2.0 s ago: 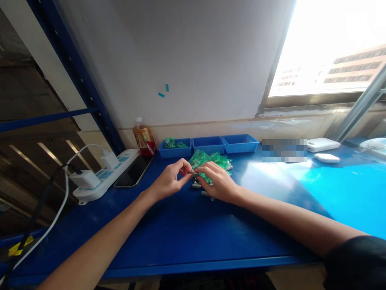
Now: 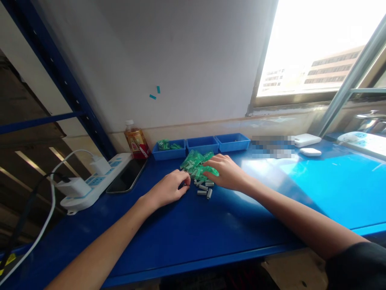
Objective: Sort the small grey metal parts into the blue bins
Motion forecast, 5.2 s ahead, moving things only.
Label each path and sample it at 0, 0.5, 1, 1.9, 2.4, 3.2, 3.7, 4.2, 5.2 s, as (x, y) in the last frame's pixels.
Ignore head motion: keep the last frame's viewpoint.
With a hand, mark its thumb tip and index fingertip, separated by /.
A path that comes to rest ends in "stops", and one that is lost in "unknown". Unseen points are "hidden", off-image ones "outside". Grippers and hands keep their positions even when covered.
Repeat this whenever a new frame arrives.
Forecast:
grey metal cylinder: hidden (191, 181) (224, 143) hidden hidden hidden hidden hidden hidden
grey metal cylinder: hidden hidden hidden (205, 181) (212, 175) hidden hidden hidden hidden
left hand: (187, 186)/(188, 187) (191, 180)/(184, 180) (193, 179)/(190, 175) (205, 182)/(207, 185) (203, 181)/(204, 179) (204, 185)/(196, 171) (202, 196)/(204, 192) (200, 183)/(192, 178) (200, 182)/(199, 187)
right hand: (204, 173)/(204, 168) (197, 182)/(193, 179) (220, 144)/(220, 141) (214, 185)/(208, 178) (219, 174)/(217, 173) (204, 190)/(199, 187) (233, 140)/(234, 136) (203, 192)/(203, 189) (202, 186)/(202, 184)

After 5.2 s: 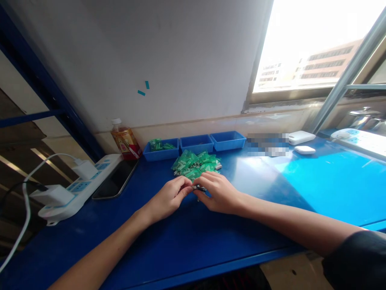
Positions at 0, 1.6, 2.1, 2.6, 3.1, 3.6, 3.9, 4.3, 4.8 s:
grey metal cylinder: hidden (196, 190) (199, 193) (196, 168) (197, 169) hidden hidden hidden hidden
bunch of green plastic pieces: hidden hidden hidden hidden hidden (190, 175) (164, 138) hidden hidden
left hand: (193, 186)/(191, 191) (195, 193)/(195, 192) (195, 193)/(196, 192) (193, 172)/(193, 171) (192, 176)/(192, 171) (192, 184)/(189, 171) (171, 148)/(162, 136) (185, 173)/(182, 164) (194, 162)/(192, 162)

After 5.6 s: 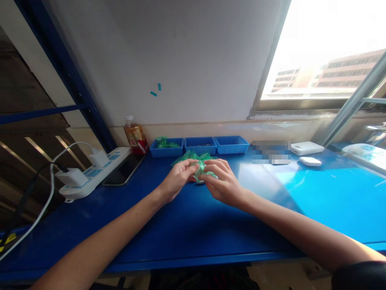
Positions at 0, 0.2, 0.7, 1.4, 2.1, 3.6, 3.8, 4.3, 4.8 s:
bunch of green plastic pieces: (200, 168) (175, 133) hidden hidden hidden hidden hidden hidden hidden
left hand: (198, 162)/(201, 164) (176, 138)/(175, 134) (182, 167)/(179, 158) (187, 155)/(185, 146) (176, 137)/(169, 136) (178, 147)/(176, 145) (181, 153)/(181, 150) (194, 173)/(196, 170) (194, 172)/(194, 171)
right hand: (207, 178)/(199, 180) (202, 183)/(195, 177) (202, 181)/(200, 175) (202, 178)/(202, 173) (202, 179)/(202, 176) (203, 158)/(207, 151) (205, 153)/(202, 142) (191, 150)/(190, 144) (202, 149)/(202, 150)

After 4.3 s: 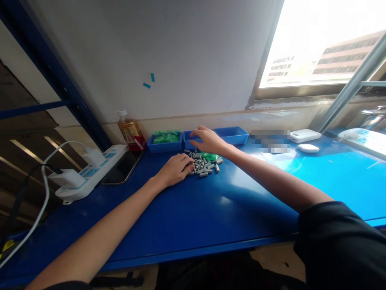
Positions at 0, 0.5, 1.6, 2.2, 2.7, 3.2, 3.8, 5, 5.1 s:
bunch of green plastic pieces: (210, 157) (210, 157) (198, 122) hidden hidden hidden hidden hidden hidden
left hand: (194, 166)/(195, 163) (194, 164)/(194, 163) (192, 164)/(193, 163) (187, 160)/(187, 162) (188, 162)/(189, 162) (175, 166)/(176, 163) (181, 165)/(179, 165) (181, 170)/(180, 170) (184, 169)/(181, 165)
right hand: (190, 143)/(189, 136) (200, 141)/(200, 142) (197, 123)/(195, 124) (164, 148)/(168, 140) (165, 145)/(163, 135) (195, 170)/(194, 164) (193, 169)/(191, 161) (201, 163)/(200, 157) (196, 168)/(194, 161)

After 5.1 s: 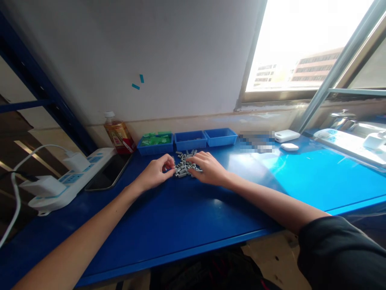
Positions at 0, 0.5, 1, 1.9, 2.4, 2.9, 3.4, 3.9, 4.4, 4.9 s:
left hand: (177, 171)/(173, 168) (184, 171)/(182, 166) (181, 171)/(180, 171) (182, 171)/(180, 171) (181, 163)/(179, 162) (178, 173)/(176, 172) (182, 166)/(180, 163) (170, 168)/(165, 167) (177, 160)/(177, 162) (176, 171)/(175, 171)
right hand: (189, 170)/(187, 163) (209, 138)/(207, 132) (189, 170)/(187, 163) (188, 170)/(186, 163) (187, 165)/(187, 163) (214, 144)/(217, 139) (183, 173)/(182, 167) (194, 123)/(196, 115) (178, 162)/(178, 160) (188, 156)/(188, 149)

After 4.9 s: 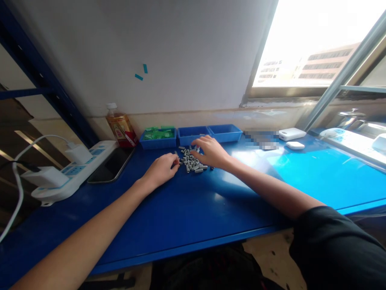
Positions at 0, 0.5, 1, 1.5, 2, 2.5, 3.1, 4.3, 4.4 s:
left hand: (179, 167)/(178, 167) (187, 159)/(182, 156) (183, 164)/(184, 165) (180, 169)/(180, 169) (182, 171)/(181, 168) (184, 165)/(180, 159) (186, 169)/(184, 168) (189, 163)/(183, 157) (189, 162)/(184, 157)
right hand: (192, 152)/(192, 145) (190, 160)/(191, 159) (196, 160)/(195, 154) (185, 173)/(185, 167) (186, 172)/(185, 168) (186, 169)/(184, 165) (209, 146)/(209, 142) (188, 167)/(188, 168) (189, 166)/(189, 167)

